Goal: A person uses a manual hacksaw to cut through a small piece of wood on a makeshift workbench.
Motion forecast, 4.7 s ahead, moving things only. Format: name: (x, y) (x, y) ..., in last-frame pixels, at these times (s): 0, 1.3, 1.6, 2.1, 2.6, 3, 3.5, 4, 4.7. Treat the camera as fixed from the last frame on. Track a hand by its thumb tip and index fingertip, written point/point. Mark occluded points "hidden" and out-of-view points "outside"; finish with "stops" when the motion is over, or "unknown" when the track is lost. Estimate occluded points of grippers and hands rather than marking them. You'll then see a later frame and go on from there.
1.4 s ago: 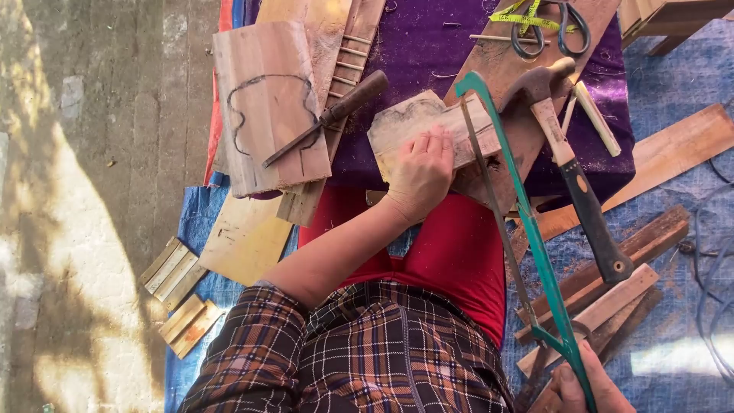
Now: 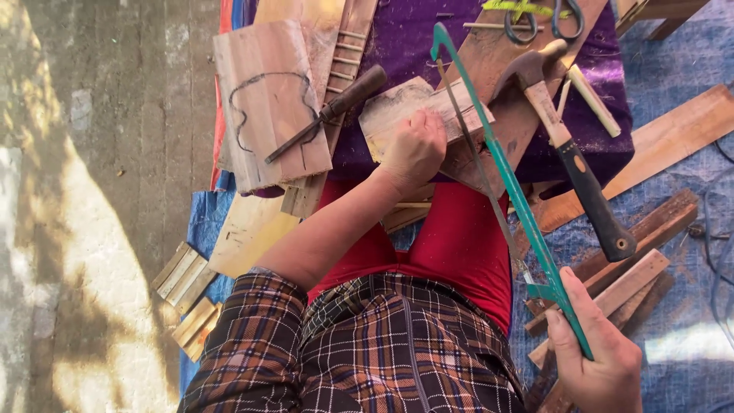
green hacksaw: (510, 189) (687, 175) (640, 151) (684, 154) outside (692, 214) (662, 231) (668, 229) (688, 154)
small notched wood piece: (422, 118) (450, 150) (452, 150) (517, 142) (591, 125) (587, 123) (584, 121) (583, 119) (575, 118)
claw hammer with black grip: (564, 146) (564, 146) (524, 137) (495, 143) stops
left hand: (438, 128)/(435, 109) (444, 180)/(452, 148) (439, 184)/(450, 148) (495, 179)/(517, 141) (604, 138)/(600, 133) (601, 146)/(613, 113) (598, 141)/(608, 110) (598, 137)/(609, 109) (585, 133)/(600, 111)
right hand: (553, 320)/(570, 277) (624, 264)/(659, 246) (574, 252)/(615, 234) (614, 269)/(662, 244) (655, 341)/(706, 316) (622, 333)/(668, 314) (602, 356)/(648, 336) (620, 350)/(662, 323) (622, 269)/(665, 239)

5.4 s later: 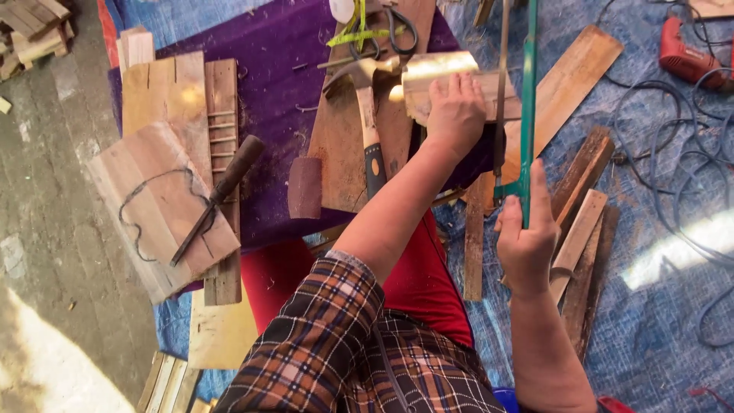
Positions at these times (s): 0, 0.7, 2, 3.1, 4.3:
green hacksaw: (528, 92) (532, 92) (557, 204) (531, 206) (587, 184)
small notched wood piece: (459, 92) (455, 93) (455, 112) (443, 113) (443, 113)
left hand: (475, 101)/(473, 78) (471, 101)/(469, 81) (481, 120)/(477, 105) (466, 118)/(463, 96) (465, 118)/(460, 95)
right hand: (513, 201)/(538, 164) (520, 201)/(543, 164) (556, 340)/(579, 307) (529, 338)/(552, 298) (637, 324)/(653, 257)

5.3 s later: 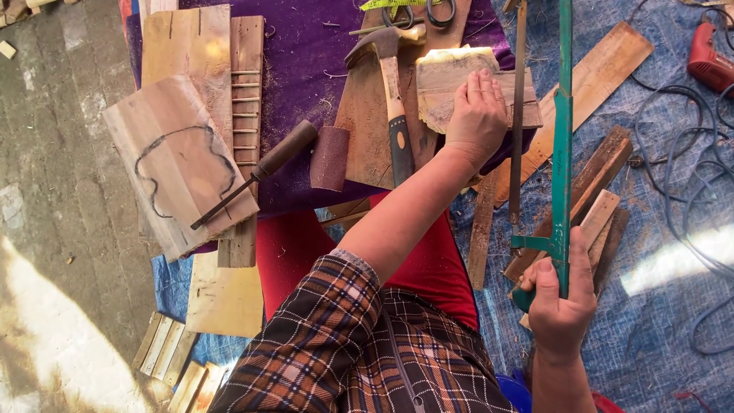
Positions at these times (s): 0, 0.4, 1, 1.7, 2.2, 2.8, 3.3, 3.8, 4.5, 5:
green hacksaw: (562, 138) (553, 157) (547, 132) (560, 176) (582, 161) (571, 173) (566, 180) (568, 193) (589, 201) (574, 191)
small notched wood piece: (475, 94) (474, 94) (472, 91) (472, 90) (465, 95) (465, 95) (465, 95) (465, 95) (479, 98) (465, 110)
wooden-handled chisel: (256, 174) (256, 174) (256, 174) (256, 174) (252, 173) (290, 124) (284, 123) stops
left hand: (495, 103)/(492, 77) (496, 102)/(492, 77) (491, 99)/(491, 75) (493, 108)/(491, 75) (282, 157)/(276, 138) (300, 152)/(301, 148) (447, 197)/(463, 184) unknown
right hand: (545, 266)/(576, 228) (537, 287)/(564, 251) (527, 256)/(553, 219) (547, 310)/(575, 263) (571, 295)/(596, 251) (561, 299)/(579, 253) (560, 308)/(584, 268) (563, 313)/(582, 275) (579, 330)/(604, 292) (564, 322)/(590, 284)

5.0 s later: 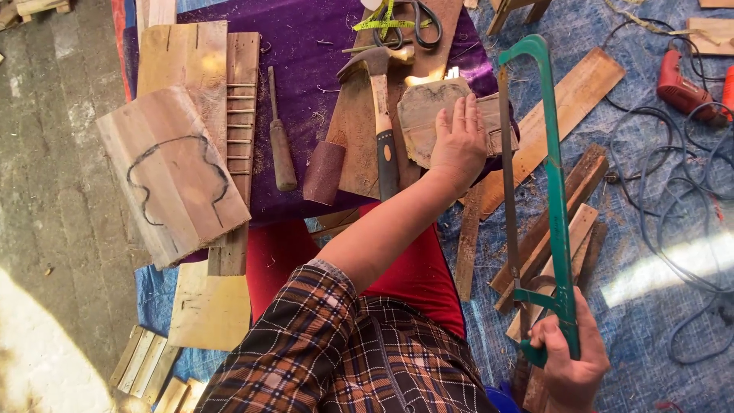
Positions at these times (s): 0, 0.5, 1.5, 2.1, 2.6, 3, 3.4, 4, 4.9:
green hacksaw: (556, 201) (538, 214) (522, 213) (556, 178) (520, 109) (512, 110) (505, 210) (520, 205) (527, 198)
small notched wood piece: (454, 122) (454, 122) (446, 116) stops
left hand: (477, 138)/(476, 107) (476, 135)/(475, 108) (465, 126)/(467, 102) stops
right hand: (548, 327)/(572, 290) (542, 345)/(563, 309) (518, 337)/(537, 297) (545, 300)/(572, 259) (514, 212)/(536, 178) (503, 217)/(523, 183) (492, 326)/(513, 295) (509, 324)/(529, 289) (524, 316)/(548, 280)

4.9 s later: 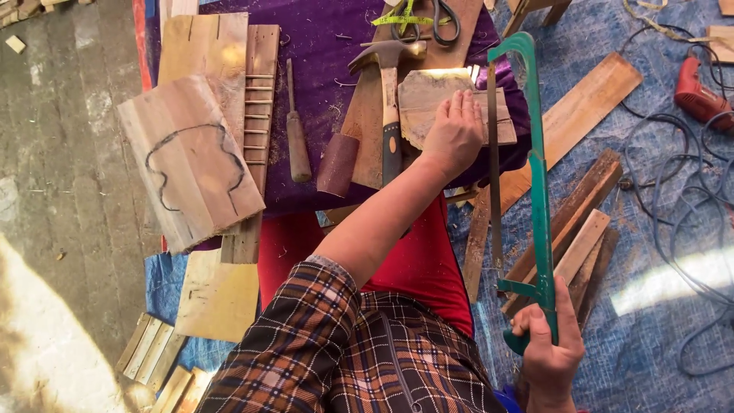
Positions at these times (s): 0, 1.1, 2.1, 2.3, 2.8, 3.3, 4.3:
green hacksaw: (538, 195) (515, 185) (541, 186) (552, 184) (594, 180) (530, 95) (515, 140)
right hand: (532, 314)/(557, 278) (504, 305)/(524, 271) (543, 313)/(562, 278) (563, 316)/(582, 276) (610, 316)/(626, 264) (524, 204)/(543, 167) (499, 244)/(519, 212)

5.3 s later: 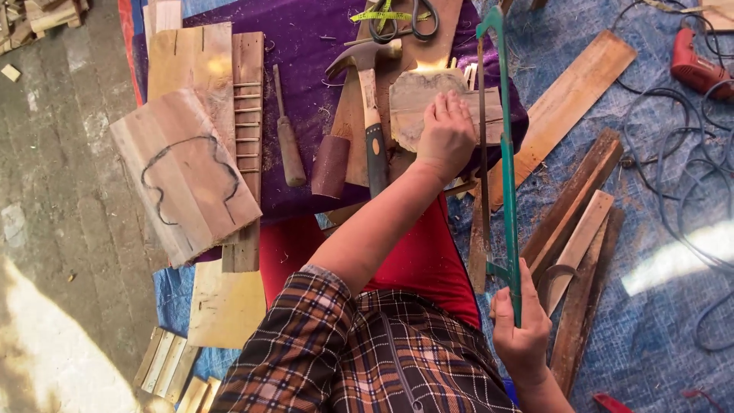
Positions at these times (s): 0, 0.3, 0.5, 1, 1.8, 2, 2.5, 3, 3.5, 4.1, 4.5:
green hacksaw: (508, 178) (519, 117) (507, 157) (515, 115) (509, 120) (501, 184) (509, 182) (528, 186) (500, 173) (522, 136) (527, 138)
small notched wood piece: (443, 111) (442, 113) (440, 113) (436, 109) (436, 113) (431, 102) (430, 101) (433, 104) (420, 100) (418, 121) (421, 152)
left hand: (463, 119)/(462, 96) (458, 121)/(459, 102) (455, 119)/(456, 100) (453, 117)/(452, 95) (454, 116)/(456, 98) (449, 108)/(448, 86) (445, 106)/(440, 83) (444, 110)/(441, 89) (423, 97)/(421, 71) (401, 114)/(412, 111) (423, 139)/(420, 124)
right hand: (504, 298)/(520, 263) (511, 225)/(523, 192) (500, 270)/(512, 234) (505, 224)/(515, 187) (499, 230)/(511, 198) (499, 299)/(515, 264) (513, 298)/(526, 263) (540, 308)/(552, 270) (516, 293)/(531, 267) (544, 285)/(561, 249) (544, 281)/(556, 243)

